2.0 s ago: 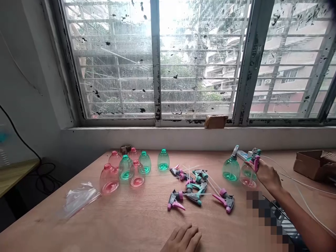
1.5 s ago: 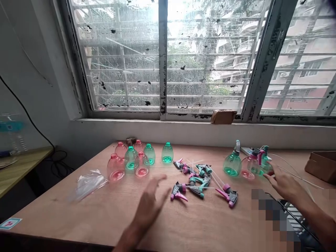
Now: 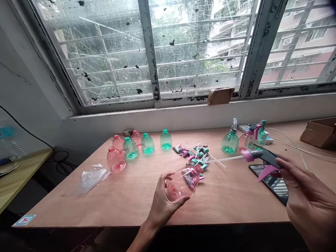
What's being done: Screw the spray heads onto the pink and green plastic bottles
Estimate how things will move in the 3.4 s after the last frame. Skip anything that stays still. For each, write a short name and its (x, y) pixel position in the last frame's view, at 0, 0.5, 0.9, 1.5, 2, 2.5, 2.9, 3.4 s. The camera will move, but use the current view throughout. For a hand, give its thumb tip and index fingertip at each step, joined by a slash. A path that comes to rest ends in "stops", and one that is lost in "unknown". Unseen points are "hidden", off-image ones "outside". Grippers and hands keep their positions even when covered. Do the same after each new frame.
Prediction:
pink plastic bottle: (181, 185) (186, 188) (198, 198) (195, 191) (199, 194) stops
pink and grey spray head: (264, 160) (220, 170) (238, 185) (234, 187) (237, 185) stops
left hand: (187, 197)/(174, 175) (190, 204)/(179, 177) (200, 212)/(191, 186) (195, 203)/(185, 177) (189, 195)/(190, 181) (189, 200)/(187, 178) (199, 217)/(183, 175) (200, 218)/(186, 177)
right hand: (283, 175)/(283, 158) (233, 178)/(227, 166) (221, 187)/(213, 177) (214, 184)/(217, 194) (216, 183)/(221, 196) stops

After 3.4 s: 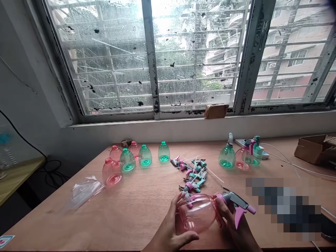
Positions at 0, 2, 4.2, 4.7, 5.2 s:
pink plastic bottle: (197, 213) (197, 215) (199, 220) stops
pink and grey spray head: (237, 203) (237, 210) (238, 206) stops
left hand: (199, 241)/(185, 193) (188, 219)/(184, 195) (188, 227)/(189, 200) (179, 210)/(192, 210) (185, 224)/(189, 204)
right hand: (217, 200)/(222, 214) (215, 201)/(216, 211) (217, 202)/(218, 210) unknown

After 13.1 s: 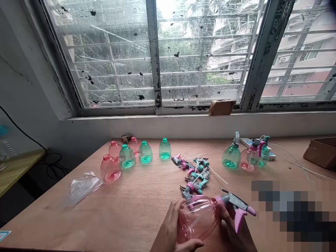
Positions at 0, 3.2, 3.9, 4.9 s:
pink plastic bottle: (198, 218) (241, 165) stops
pink and grey spray head: (237, 204) (247, 151) stops
green plastic bottle: (145, 153) (176, 207) (177, 212) (167, 211)
teal and grey spray head: hidden hidden (219, 165) (282, 211)
left hand: (201, 249)/(185, 201) (177, 213)/(172, 193) (169, 212)/(171, 195) (157, 192)/(171, 198)
right hand: (216, 204)/(217, 213) (197, 178)/(188, 180) (217, 167)/(216, 159) (270, 204)/(253, 193)

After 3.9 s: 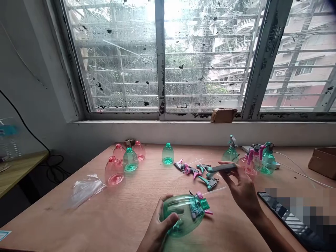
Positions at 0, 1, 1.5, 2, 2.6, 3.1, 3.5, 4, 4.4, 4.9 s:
green plastic bottle: (183, 214) (172, 213) (173, 220) (176, 222) (185, 226) (190, 232) (191, 230) (193, 236) (199, 240) (203, 242)
teal and grey spray head: (223, 169) (290, 213) (288, 215) (286, 217) (296, 218) (315, 221) (296, 210) (247, 212) (241, 236) (236, 245)
left hand: (175, 213)/(176, 198) (163, 194)/(176, 200) (167, 195)/(178, 204) (167, 198)/(175, 210) (172, 202)/(183, 210) (175, 210)/(182, 209) (193, 240)/(183, 209) outside/(187, 218) outside/(195, 210) outside/(203, 215)
right hand: (222, 171)/(220, 163) (278, 206)/(260, 196) unknown

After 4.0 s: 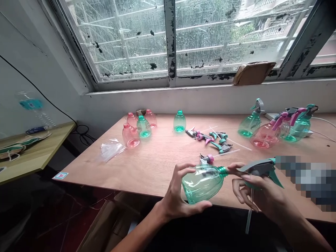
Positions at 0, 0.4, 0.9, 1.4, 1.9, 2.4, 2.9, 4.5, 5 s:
green plastic bottle: (203, 184) (208, 187) (211, 189) (210, 188) (213, 184) (202, 176) (207, 183) (218, 197) (211, 187)
teal and grey spray head: (260, 170) (248, 187) (243, 193) (245, 189) (263, 173) (285, 165) (325, 166) (273, 211) (258, 182)
left hand: (213, 211)/(197, 172) (210, 212)/(205, 166) (233, 212)/(212, 170) (223, 200)/(216, 173) (218, 211)/(204, 168) (197, 174)/(194, 162) (197, 173)/(202, 166) (205, 178)/(218, 179) (219, 213)/(203, 164)
right hand: (240, 173)/(229, 172) (235, 204)/(226, 205) (220, 203)/(212, 201) (219, 193)/(210, 192) (243, 172)/(218, 172) (282, 153)/(266, 159) (323, 149)/(293, 160) (248, 197)/(230, 196) (246, 175)/(229, 177)

